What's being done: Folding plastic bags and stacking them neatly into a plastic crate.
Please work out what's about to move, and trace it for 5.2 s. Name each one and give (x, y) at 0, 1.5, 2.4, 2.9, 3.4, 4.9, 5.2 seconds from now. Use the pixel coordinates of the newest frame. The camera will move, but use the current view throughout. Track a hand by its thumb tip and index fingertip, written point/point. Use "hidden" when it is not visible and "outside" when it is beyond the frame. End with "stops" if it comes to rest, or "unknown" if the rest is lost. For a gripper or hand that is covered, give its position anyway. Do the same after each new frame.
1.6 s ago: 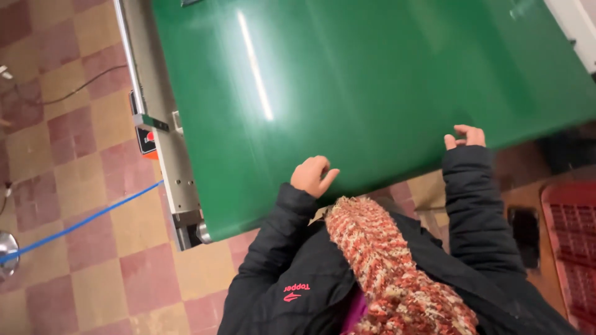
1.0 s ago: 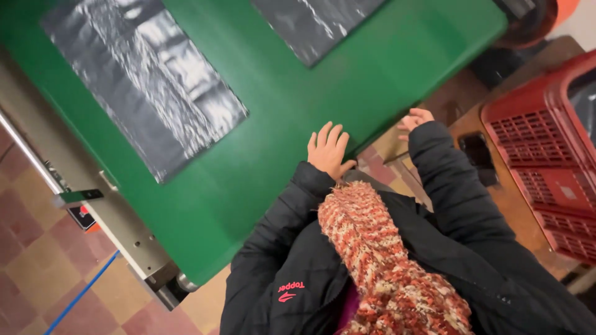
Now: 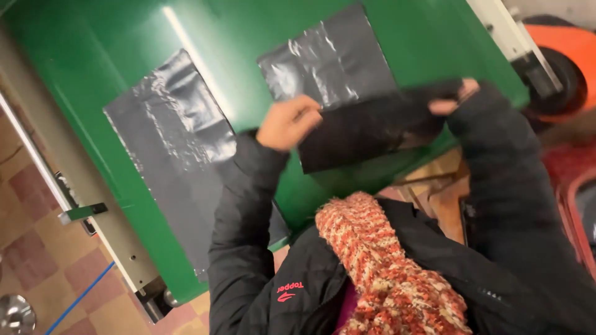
dark gray plastic bag: (349, 102) (341, 102) (379, 101) (382, 83) stops
dark gray plastic bag: (182, 154) (182, 154) (182, 154) (211, 196) (216, 189) (233, 160) (232, 168)
left hand: (316, 113)/(317, 110) (316, 148)/(306, 129) (345, 103)/(332, 107) (278, 245)/(247, 220) (246, 258)/(238, 249) (161, 188)/(189, 167) (210, 217)/(191, 206)
right hand: (434, 104)/(425, 83) (383, 106)/(379, 102) (407, 107)/(401, 111) (285, 184)/(277, 182) (286, 223)/(271, 215) (249, 162)/(243, 163) (263, 168)/(257, 169)

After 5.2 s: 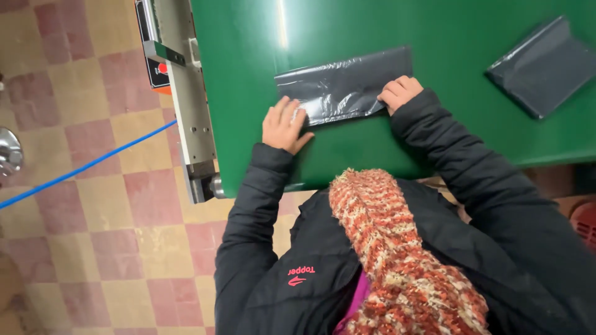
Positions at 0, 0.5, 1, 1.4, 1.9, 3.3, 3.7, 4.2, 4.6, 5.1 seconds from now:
dark gray plastic bag: (543, 67) (543, 67) (543, 67) (543, 67) (517, 68) outside outside hidden hidden hidden
dark gray plastic bag: (343, 87) (372, 96) (381, 93) (547, 85) (542, 62) outside outside hidden hidden hidden
left hand: (307, 126)/(296, 105) (335, 87)/(337, 112) (355, 91)/(342, 86) (508, 66)/(494, 54) (517, 45)/(506, 35) outside outside outside (467, 175)/(465, 152) (484, 152)/(503, 134)
right hand: (386, 100)/(381, 98) (376, 136)/(372, 128) (387, 110)/(394, 106) (542, 89)/(582, 74) (541, 70)/(578, 56) outside outside outside (537, 147)/(545, 143) (563, 163)/(539, 150)

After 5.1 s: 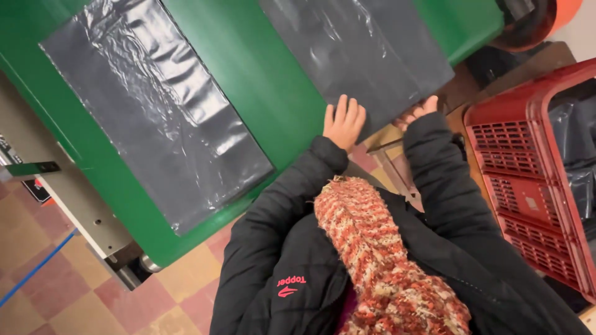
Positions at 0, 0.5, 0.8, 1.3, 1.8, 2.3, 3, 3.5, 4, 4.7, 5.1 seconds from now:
dark gray plastic bag: (363, 54) outside outside outside (346, 20) (353, 38) (380, 45) (382, 41) stops
dark gray plastic bag: (156, 107) (156, 107) (156, 107) (156, 107) (156, 107) (156, 107) (156, 107) (156, 107) (97, 231) (148, 94) (120, 69)
left hand: (356, 123)/(358, 102) (352, 75)/(352, 67) outside outside (251, 47)/(290, 41) (319, 98)/(313, 82) (352, 45)/(342, 50) (289, 163)/(256, 143) (237, 194)/(227, 186) (131, 89)/(121, 86) (152, 85)/(132, 81)
right hand: (430, 96)/(411, 93) (419, 62)/(407, 84) outside outside (385, 30)/(381, 21) (381, 58)/(382, 55) (396, 63)/(383, 55) (323, 118)/(315, 105) (256, 181)/(236, 168) (211, 29)/(205, 14) (208, 41)/(202, 18)

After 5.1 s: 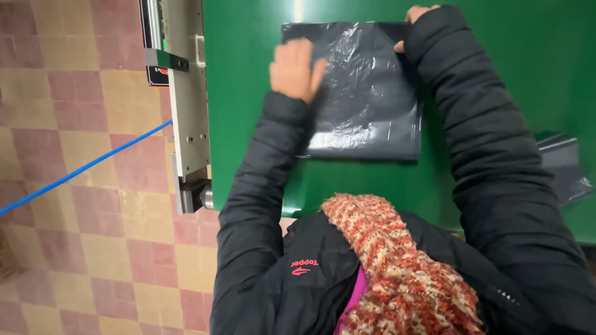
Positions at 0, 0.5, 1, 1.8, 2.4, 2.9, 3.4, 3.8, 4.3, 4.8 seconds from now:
dark gray plastic bag: (563, 169) (563, 169) (563, 169) (563, 169) (563, 169) (538, 160) outside outside outside hidden
dark gray plastic bag: (356, 91) (338, 100) (349, 111) (374, 113) (501, 143) (491, 125) (527, 201) outside (585, 238) hidden
left hand: (326, 62)/(312, 44) (262, 78)/(305, 75) (302, 160)/(305, 152) (365, 128)/(350, 120) (548, 155)/(538, 142) (546, 143)/(540, 124) outside outside outside (513, 275)/(500, 269)
right hand: (399, 44)/(413, 18) (388, 134)/(383, 130) (370, 174)/(363, 159) (388, 154)/(381, 143) (569, 191)/outside (559, 174)/outside outside outside outside (551, 269)/(555, 262)

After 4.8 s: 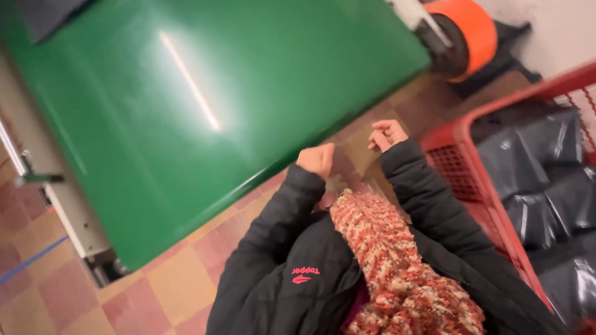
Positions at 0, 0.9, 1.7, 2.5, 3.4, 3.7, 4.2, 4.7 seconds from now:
dark gray plastic bag: hidden (303, 69) (310, 59) (302, 53) (294, 49) (304, 65) (319, 68) (339, 70)
left hand: (333, 149)/(331, 153) (299, 162)/(291, 133) (322, 128)/(314, 105) (260, 65)/(259, 61) (263, 55)/(289, 48) (250, 82)/(275, 82) (307, 122)/(307, 120) (317, 73)/(309, 77)
right hand: (378, 132)/(377, 126) (371, 128)/(374, 127) (382, 78)/(399, 65) (380, 9)/(362, 32) (315, 16)/(310, 9) (346, 63)/(338, 59) (318, 111)/(308, 101) (356, 80)/(345, 81)

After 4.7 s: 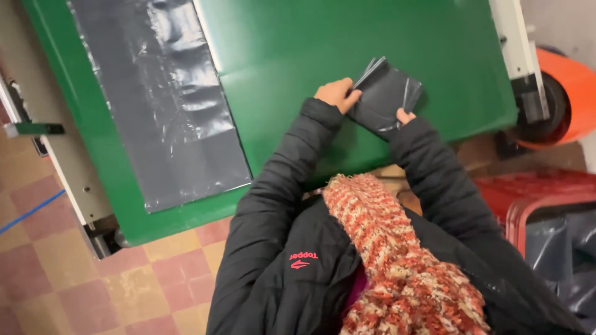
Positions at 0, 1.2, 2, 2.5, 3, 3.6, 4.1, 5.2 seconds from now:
dark gray plastic bag: (385, 96) (372, 98) (372, 98) (372, 98) (372, 98) (372, 98) (372, 98) (415, 126)
dark gray plastic bag: (160, 98) (197, 133) (209, 93) (202, 120) (218, 117) (241, 115) (269, 113) (380, 108)
left hand: (359, 94)/(348, 93) (176, 213)/(175, 208) (136, 75)/(115, 68) (113, 130)/(145, 116) (187, 168)/(184, 167) (201, 115)/(188, 111) (232, 118)/(225, 110) (399, 114)/(412, 101)
right hand: (398, 107)/(384, 102) (258, 183)/(254, 176) (207, 42)/(207, 23) (216, 123)/(207, 124) (200, 167)/(187, 160) (249, 124)/(254, 123) (284, 121)/(304, 105) (428, 125)/(473, 95)

